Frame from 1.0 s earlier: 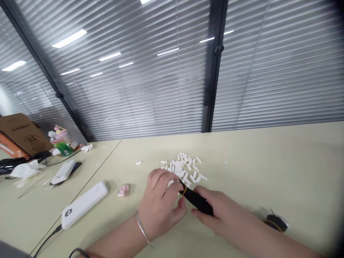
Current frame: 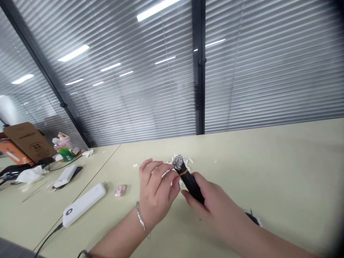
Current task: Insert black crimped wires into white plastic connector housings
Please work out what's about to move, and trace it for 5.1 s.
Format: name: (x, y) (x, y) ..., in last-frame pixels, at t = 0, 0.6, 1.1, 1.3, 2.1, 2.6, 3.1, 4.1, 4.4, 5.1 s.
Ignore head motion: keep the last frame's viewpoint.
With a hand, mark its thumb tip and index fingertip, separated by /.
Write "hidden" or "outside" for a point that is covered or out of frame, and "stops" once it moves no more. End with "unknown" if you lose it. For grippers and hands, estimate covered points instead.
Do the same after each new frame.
bundle of black crimped wires: (198, 193) (197, 197) (192, 194) (195, 209) (174, 193) (165, 194) (168, 198) (143, 185) (140, 182) (140, 174)
yellow rubber band: hidden hidden hidden hidden hidden hidden hidden (167, 210) (164, 202) (169, 179)
yellow rubber band: (184, 172) (182, 173) (182, 171) (186, 172) (174, 153) (166, 149) (171, 152) (120, 130) (115, 129) (116, 131)
left hand: (172, 173)/(178, 175) (161, 165)/(168, 168) (192, 180)/(193, 168) (194, 178)/(196, 169) (182, 154)/(181, 168) (174, 148)/(173, 161) (179, 152)/(176, 165) (119, 134)/(123, 136) (114, 133)/(118, 134) (114, 135)/(116, 135)
right hand: (183, 190)/(189, 192) (181, 192)/(187, 194) (185, 193)/(176, 173) (192, 186)/(188, 184) (186, 151)/(178, 158) (184, 149)/(178, 155) unknown

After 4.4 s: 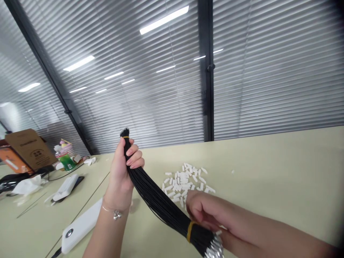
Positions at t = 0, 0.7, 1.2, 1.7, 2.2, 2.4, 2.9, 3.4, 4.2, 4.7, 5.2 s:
bundle of black crimped wires: (159, 202) (158, 192) (153, 186) (143, 187) (130, 178) (153, 187) (153, 192) (156, 190) (165, 201) (164, 200) (165, 203)
yellow rubber band: (190, 230) (196, 200) (193, 190) (176, 202) (169, 184) (192, 204) (191, 218) (194, 216) (191, 238) (194, 230) (195, 228)
yellow rubber band: (126, 137) (126, 140) (118, 139) (113, 136) (92, 135) (124, 137) (126, 139) (129, 139) (144, 144) stops
left hand: (124, 142)/(130, 143) (123, 144)/(126, 144) (116, 144)/(119, 144) (107, 138)/(117, 141) (86, 140)/(98, 143) (118, 138)/(130, 144) (122, 139)/(131, 145) (127, 139)/(136, 146) (142, 142)/(147, 149) (141, 144)/(146, 149) (143, 145)/(148, 150)
right hand: (198, 224)/(207, 229) (199, 195)/(199, 202) (200, 192)/(202, 194) (178, 208)/(184, 207) unknown

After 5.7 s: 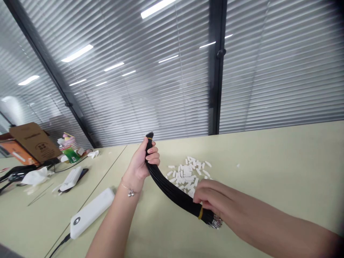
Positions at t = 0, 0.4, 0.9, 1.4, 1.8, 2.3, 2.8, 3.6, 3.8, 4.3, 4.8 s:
bundle of black crimped wires: (171, 191) (172, 194) (175, 190) (178, 189) (174, 164) (154, 166) (153, 167) (140, 172) (157, 177) (187, 195) (188, 181)
yellow rubber band: (201, 213) (204, 218) (215, 208) (221, 205) (210, 164) (197, 177) (193, 176) (240, 203) (232, 192) (218, 173) (218, 173)
yellow rubber band: (150, 138) (151, 139) (153, 138) (153, 137) (142, 138) (122, 130) (123, 130) (116, 129) (133, 132) (165, 151) (149, 143)
left hand: (146, 140)/(152, 144) (147, 140)/(153, 144) (148, 139)/(155, 144) (149, 139)/(155, 143) (140, 138)/(142, 141) (121, 133)/(125, 136) (121, 132)/(127, 136) (109, 131)/(120, 136) (132, 130)/(140, 138) (178, 145)/(175, 154) (162, 135)/(164, 144)
right hand: (214, 205)/(196, 213) (208, 203)/(212, 216) (218, 191)/(231, 204) (250, 217)/(251, 200) (225, 160)/(261, 158) (216, 179)/(261, 186) (208, 179)/(218, 177) (230, 200)/(239, 197) (217, 190)/(210, 169) (180, 216)/(185, 208) (190, 211)/(193, 197)

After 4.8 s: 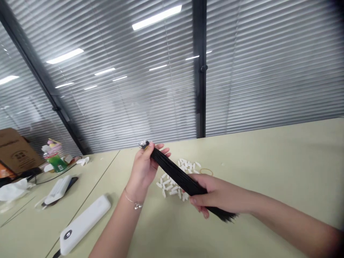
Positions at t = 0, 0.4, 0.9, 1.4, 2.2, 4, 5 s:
bundle of black crimped wires: (183, 180) (192, 193) (187, 205) (191, 212) (213, 219) (212, 215) (204, 227)
yellow rubber band: (146, 147) (158, 151) (173, 158) (182, 160) (210, 183) (212, 187) (207, 180)
left hand: (159, 139)/(160, 147) (172, 146)/(163, 148) (185, 154)/(183, 154) (198, 159)/(188, 170) (238, 196)/(217, 199) (220, 208)/(213, 197) (211, 191)/(211, 188)
right hand: (187, 206)/(188, 194) (198, 215)/(204, 211) unknown

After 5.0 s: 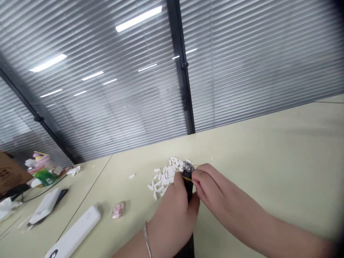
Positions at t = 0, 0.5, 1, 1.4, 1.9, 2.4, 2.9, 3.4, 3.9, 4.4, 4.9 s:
bundle of black crimped wires: (188, 229) (180, 231) (178, 231) (176, 238) (170, 228) (163, 219) stops
yellow rubber band: (189, 179) (187, 177) (186, 175) (211, 218) (209, 214) hidden hidden hidden hidden hidden (214, 211)
left hand: (195, 190)/(194, 187) (190, 185)/(189, 180) (193, 187)/(192, 188) (224, 246)/(210, 235) (212, 228)/(204, 227) (222, 208)/(227, 199) (219, 206)/(230, 208) (219, 203)/(230, 210) (236, 219)/(232, 216) (238, 222)/(234, 222) (205, 189)/(210, 200)

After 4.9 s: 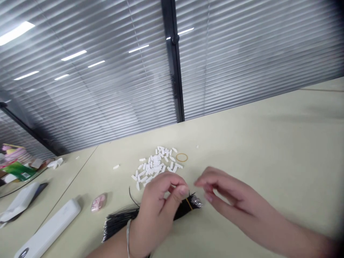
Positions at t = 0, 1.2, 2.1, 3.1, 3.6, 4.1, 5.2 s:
bundle of black crimped wires: (141, 216) (149, 200) (150, 200) (149, 199) (149, 198) (151, 197) (153, 194)
yellow rubber band: (189, 204) (192, 212) (192, 219) (192, 217) (192, 217) (193, 217) (181, 194)
left hand: (182, 181)/(186, 192) (185, 219)/(181, 207) (191, 227)/(181, 206) (193, 227)/(182, 208) (192, 226)/(183, 206) (192, 226)/(180, 209) (181, 205)/(170, 193)
right hand: (202, 187)/(196, 193) (197, 215)/(196, 216) (193, 209)/(201, 219) (188, 206)/(196, 215) (190, 204)/(200, 217) (193, 210)/(197, 218) (193, 184)/(196, 178)

